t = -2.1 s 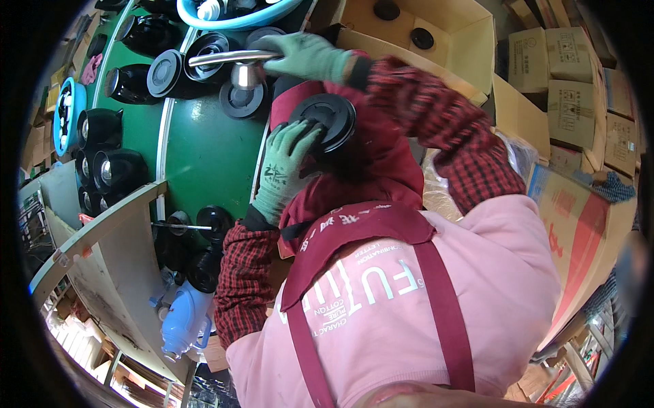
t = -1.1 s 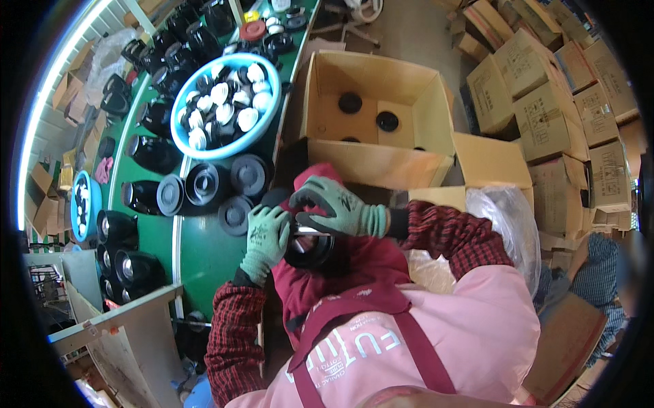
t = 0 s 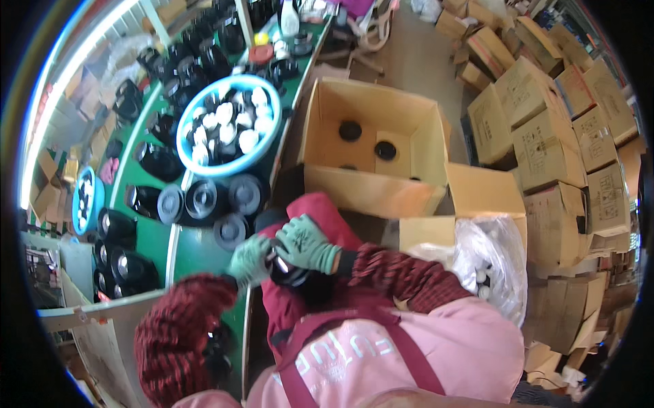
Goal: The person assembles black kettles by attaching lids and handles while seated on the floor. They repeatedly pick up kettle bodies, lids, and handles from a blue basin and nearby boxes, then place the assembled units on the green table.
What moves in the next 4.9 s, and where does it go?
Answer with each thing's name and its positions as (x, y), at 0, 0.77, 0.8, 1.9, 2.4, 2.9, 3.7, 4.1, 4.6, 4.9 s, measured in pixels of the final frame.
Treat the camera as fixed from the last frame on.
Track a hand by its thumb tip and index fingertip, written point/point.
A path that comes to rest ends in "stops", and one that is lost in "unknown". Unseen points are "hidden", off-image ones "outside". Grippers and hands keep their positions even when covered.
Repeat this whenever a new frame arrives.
metal T-handle wrench: (280, 262) (306, 263) (304, 260) (228, 208) (217, 212) (231, 206) stops
black kettle: (294, 270) (296, 264) (296, 264) (248, 281) (215, 281) (224, 279) (212, 274) stops
black and white stopper lid: hidden hidden hidden hidden hidden (230, 149) (178, 299) (176, 288) (203, 275) (199, 279)
left hand: (271, 258)/(273, 245) (302, 247)/(311, 239) (305, 247)/(315, 239) (231, 302)/(218, 293) (187, 282)/(191, 271) (204, 284)/(197, 280) (171, 298)/(169, 287) (188, 285)/(163, 274) (217, 284)/(198, 256) (212, 295)/(201, 259)
right hand: (277, 251)/(286, 242) (287, 271)/(296, 277) (285, 271)/(294, 278) (233, 215)/(239, 197) (214, 222)/(203, 221) (223, 167)/(218, 153) (229, 293)/(208, 274) (225, 288)/(209, 248) (230, 296)/(219, 256) (229, 298)/(215, 260)

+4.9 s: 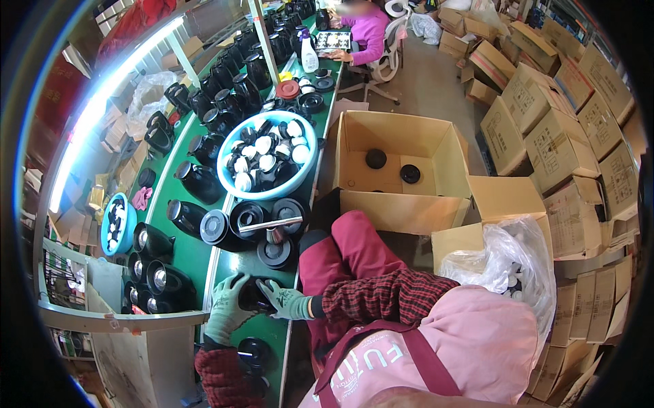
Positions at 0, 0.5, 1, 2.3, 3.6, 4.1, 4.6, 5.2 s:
black kettle: (256, 295) (257, 296) (260, 300) (184, 241) stops
black kettle: (170, 282) (170, 282) (170, 282) (188, 282) (277, 329) (282, 334) (262, 317) (297, 311)
black and white stopper lid: (245, 294) (242, 293) (242, 304) (165, 236) stops
round black base cap: (214, 226) (214, 226) (214, 226) (214, 226) (214, 226) (217, 227) (270, 281) (323, 274)
left hand: (256, 311)/(246, 276) (253, 304)/(233, 280) (258, 318)/(239, 287) (191, 288)/(179, 276) (305, 338)/(294, 323) (314, 335)/(304, 323) (294, 334)/(287, 323) (276, 323)/(265, 310)
right hand: (270, 316)/(258, 279) (272, 318)/(261, 280) (275, 309)/(257, 285) (412, 362)/(365, 347) (305, 301)/(301, 302) (216, 248)/(205, 214) (288, 305)/(252, 261) (314, 269)/(298, 268)

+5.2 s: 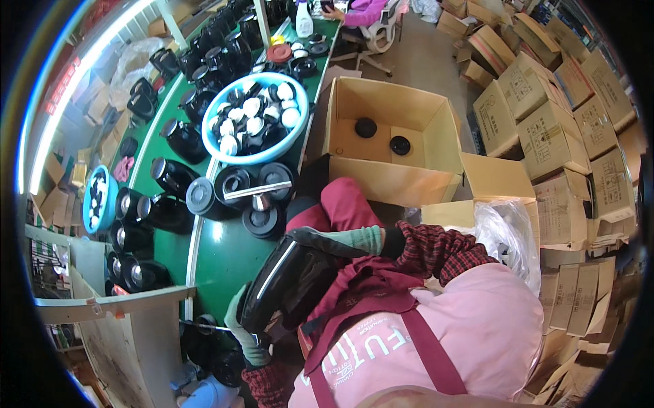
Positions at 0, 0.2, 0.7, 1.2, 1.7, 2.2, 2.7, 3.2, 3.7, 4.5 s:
black kettle: (286, 286) (298, 283) (301, 285) (290, 280) (306, 277) (305, 256) (324, 242) (316, 209) (329, 209) (321, 249)
round black base cap: (312, 245) (322, 240) (327, 241) (320, 240) (342, 251) (347, 230) (362, 228) hidden hidden (327, 240)
left hand: (262, 299)/(251, 285) (269, 298)/(257, 283) (276, 300)/(256, 276) (274, 300)/(254, 279) (284, 300)/(271, 277) (284, 277)/(274, 256) (310, 287)/(280, 255) (329, 245)/(282, 197) (340, 250)/(327, 225) (356, 261)/(325, 231)
right hand: (303, 240)/(285, 238) (304, 240)/(283, 226) (308, 221)/(290, 227) (318, 232)/(294, 219) (330, 227)/(312, 217) (343, 210)/(319, 206) (359, 211)/(335, 212) (356, 190)/(338, 181) (366, 189)/(339, 187) (295, 177)/(294, 154)

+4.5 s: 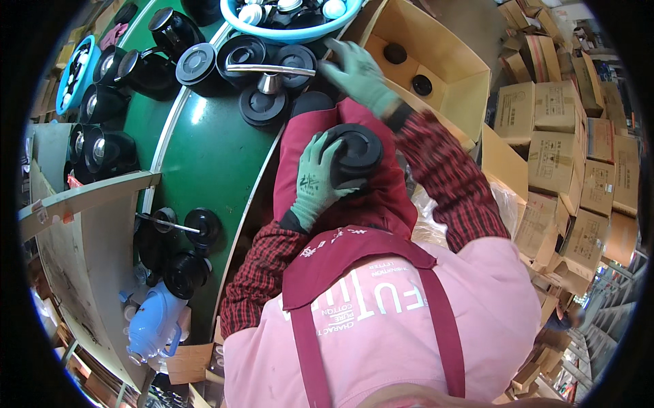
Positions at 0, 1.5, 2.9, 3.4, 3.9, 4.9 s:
metal T-handle wrench: (270, 74) (338, 152) (341, 157) (347, 83) (264, 101) (264, 96)
black kettle: (350, 158) (350, 158) (354, 151) (354, 151) (287, 165) (216, 149)
round black base cap: (353, 149) (355, 154) (356, 143) (356, 143) (346, 165) hidden
left hand: (358, 182)/(339, 138) (343, 105)/(341, 83) (335, 150)/(342, 144) (313, 132)/(293, 93) (265, 196)/(229, 182) (196, 153)/(184, 145)
right hand: (323, 67)/(331, 43) (332, 133)/(323, 124) (336, 178)/(350, 184) (356, 110)/(359, 105) (271, 108)/(275, 88) (339, 15)/outside

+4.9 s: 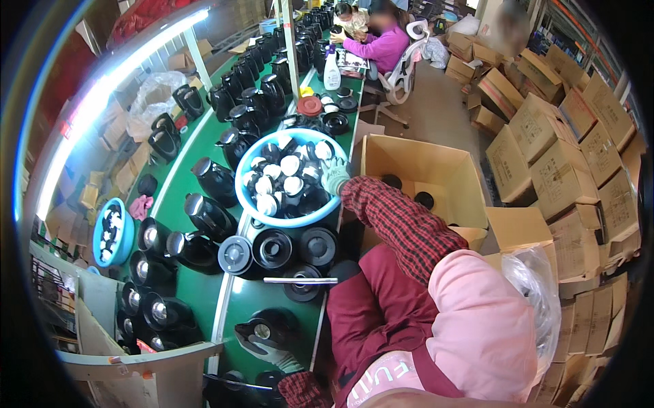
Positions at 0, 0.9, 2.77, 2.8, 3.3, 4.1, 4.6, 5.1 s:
black kettle: (270, 330) (268, 340) (261, 337) (260, 340) (258, 332) (267, 340) (249, 325) (191, 281)
black and white stopper lid: (327, 156) (335, 350) (240, 335) (238, 337) (245, 331) (254, 341) (221, 321) (165, 269)
left hand: (252, 335)/(237, 327) (347, 366)/(316, 328) (260, 343)/(233, 326) (258, 343)/(228, 331) (259, 337)/(229, 302) (260, 356)/(249, 324) (230, 335)/(221, 304) (177, 279)/(168, 257)
right hand: (324, 179)/(323, 162) (338, 339)/(310, 339) (271, 352)/(266, 327) (271, 354)/(264, 327) (272, 344)/(271, 321) (276, 342)/(261, 320) (275, 336)/(257, 310) (399, 382)/(311, 289)

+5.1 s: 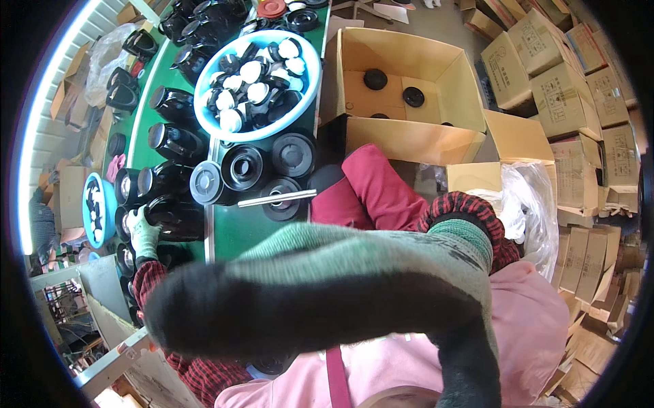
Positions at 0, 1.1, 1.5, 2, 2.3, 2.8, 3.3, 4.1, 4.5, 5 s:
black kettle: (174, 218) (169, 205) stops
black kettle: hidden (169, 269) (226, 285) (349, 260) (443, 287) (429, 256) (406, 250) (442, 259) (421, 268) (381, 269)
left hand: (163, 220)/(149, 200) (169, 256)/(153, 252) (225, 296)/(218, 276) (264, 283)/(256, 263) unknown
right hand: (361, 403)/(170, 303) (310, 255)/(298, 230) (274, 283)/(234, 260) (338, 236)/(334, 213) (367, 235)/(361, 223) (367, 227)/(352, 202) (378, 224)/(360, 205) (370, 234)/(371, 214) (386, 245)/(380, 224) (364, 225)/(343, 199)

